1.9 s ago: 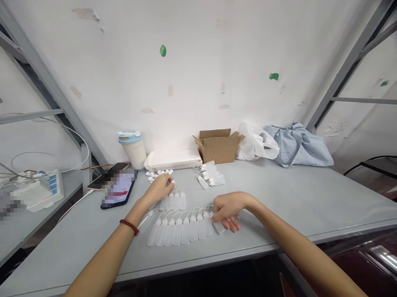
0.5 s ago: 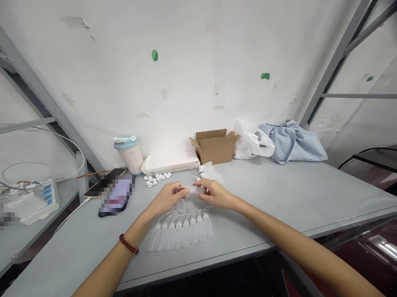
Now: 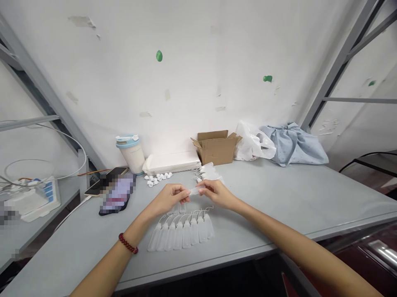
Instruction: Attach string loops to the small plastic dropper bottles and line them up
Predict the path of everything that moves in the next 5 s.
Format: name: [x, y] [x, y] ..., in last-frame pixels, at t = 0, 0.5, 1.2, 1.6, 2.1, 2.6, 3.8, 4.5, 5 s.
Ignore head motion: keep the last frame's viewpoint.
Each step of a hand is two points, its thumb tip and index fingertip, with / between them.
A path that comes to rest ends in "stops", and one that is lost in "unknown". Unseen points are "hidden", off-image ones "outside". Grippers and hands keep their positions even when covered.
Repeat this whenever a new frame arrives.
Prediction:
translucent plastic dropper bottle: [195, 191] [196, 190] [196, 190] [196, 190] [195, 189] [197, 187] [211, 171] hidden hidden
left hand: [191, 192]/[190, 200] [193, 188]/[193, 197] [192, 190]/[190, 203] [192, 192]/[193, 195] [192, 193]/[189, 203] [192, 191]/[194, 195] [166, 183]/[169, 177] [167, 183]/[173, 181] [168, 184]/[175, 181]
right hand: [199, 189]/[197, 192] [198, 186]/[197, 191] [197, 186]/[198, 191] [198, 183]/[199, 191] [198, 186]/[197, 190] [201, 181]/[198, 187] [209, 171]/[205, 170] [214, 169]/[206, 166] [204, 179]/[197, 178]

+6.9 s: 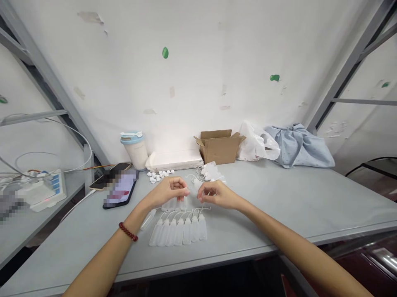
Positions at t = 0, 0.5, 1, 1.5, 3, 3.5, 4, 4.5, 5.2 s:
translucent plastic dropper bottle: [203, 195] [202, 200] [198, 193] [198, 188] [198, 187] [199, 186] [199, 186] [198, 188] [198, 192]
left hand: [191, 191]/[186, 191] [193, 189]/[190, 192] [192, 188]/[190, 194] [194, 186]/[195, 185] [192, 188]/[192, 196] [192, 185]/[188, 199] [194, 187]/[192, 198] [194, 187]/[190, 200] [195, 192]/[191, 203]
right hand: [202, 198]/[199, 200] [201, 209]/[199, 210] [199, 197]/[201, 194] [200, 192]/[197, 186] [202, 179]/[203, 185] [199, 189]/[197, 184] [201, 185]/[197, 185] [200, 186]/[196, 185] [201, 186]/[196, 192]

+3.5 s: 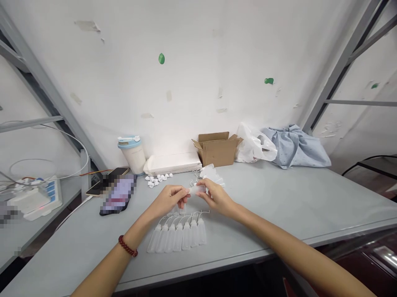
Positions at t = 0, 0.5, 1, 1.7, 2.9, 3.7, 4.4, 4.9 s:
translucent plastic dropper bottle: [198, 190] [198, 190] [197, 192] [197, 196] [197, 192] [199, 192] [206, 183] hidden
left hand: [190, 190]/[186, 203] [192, 191]/[191, 203] [193, 191]/[189, 205] [194, 197]/[190, 208] [193, 192]/[187, 207] [192, 195]/[190, 203] [150, 184]/[152, 181] [158, 187]/[158, 186]
right hand: [197, 193]/[196, 188] [200, 189]/[195, 189] [199, 190]/[195, 189] [199, 190]/[195, 196] [196, 189]/[199, 195] [198, 189]/[207, 197] [206, 185]/[202, 179] [201, 204]/[197, 202]

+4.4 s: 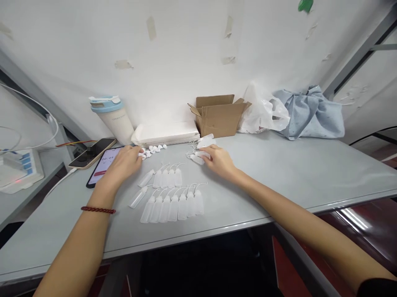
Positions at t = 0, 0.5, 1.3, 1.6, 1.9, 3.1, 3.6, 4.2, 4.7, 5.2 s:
translucent plastic dropper bottle: [199, 204] [199, 204] [206, 195] [207, 181] [202, 174] [190, 173] [191, 168] [193, 171] [194, 172] [193, 175]
white bottle cap with string loop: hidden [153, 158] [155, 160] [158, 151] [174, 170] [181, 169] [183, 166] [185, 169] [186, 169] [186, 171]
left hand: [140, 156]/[142, 152] [150, 159]/[151, 158] [155, 158]/[151, 162] [162, 153]/[159, 156] [177, 173]/[176, 174] [186, 171]/[185, 181] [185, 165]/[188, 172] [188, 168]/[181, 181] [188, 166]/[183, 179] [189, 166]/[181, 184]
right hand: [204, 156]/[200, 150] [198, 176]/[194, 174] [208, 207]/[207, 207] [206, 191]/[206, 190] [200, 179]/[201, 179] [193, 174]/[193, 171] [193, 167]/[194, 167] [194, 161]/[197, 167] stops

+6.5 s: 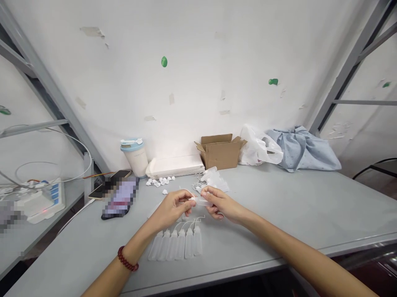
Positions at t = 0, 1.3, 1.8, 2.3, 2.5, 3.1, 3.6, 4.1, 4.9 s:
translucent plastic dropper bottle: [202, 201] [199, 198] [199, 203] [199, 202] [201, 206] [209, 184] [213, 181] hidden hidden
translucent plastic dropper bottle: hidden hidden hidden hidden hidden [185, 210] [185, 210] [185, 210] [197, 205]
white bottle cap with string loop: [165, 191] [165, 191] [165, 191] [165, 191] [165, 191] [165, 191] [167, 192] [167, 189] [176, 191]
left hand: [198, 201]/[196, 204] [192, 191]/[193, 209] [196, 199]/[193, 214] [194, 199]/[192, 214] [196, 206]/[187, 222] [165, 190]/[165, 196] [163, 193]/[171, 192] [168, 193]/[170, 188] [179, 192]/[178, 189]
right hand: [202, 192]/[207, 198] [199, 198]/[210, 207] [202, 197]/[207, 212] [199, 206]/[197, 207] [200, 203]/[201, 214] [209, 184]/[206, 180] [215, 183]/[209, 177] [208, 188]/[203, 183] [197, 209]/[194, 211]

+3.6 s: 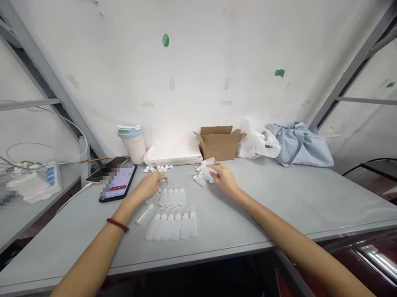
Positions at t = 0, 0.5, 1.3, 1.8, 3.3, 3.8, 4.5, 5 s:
translucent plastic dropper bottle: [182, 197] [182, 197] [193, 193] [195, 192] [194, 186] [193, 190] [195, 189] [198, 188]
white bottle cap with string loop: [164, 179] [165, 176] [174, 178] [182, 180] [187, 181] [187, 186] [189, 186] [191, 187]
left hand: [161, 180]/[168, 180] [165, 180]/[167, 176] [176, 179]/[176, 177] [184, 180]/[183, 178] [190, 183]/[186, 193] [189, 183]/[189, 192] [190, 184]/[186, 193] [193, 185]/[186, 197]
right hand: [212, 172]/[206, 167] [205, 177]/[201, 172] [194, 196]/[190, 197] [198, 195]/[193, 197] [198, 185]/[201, 185] [198, 187]/[200, 187] [198, 183]/[200, 186] [193, 191]/[197, 187]

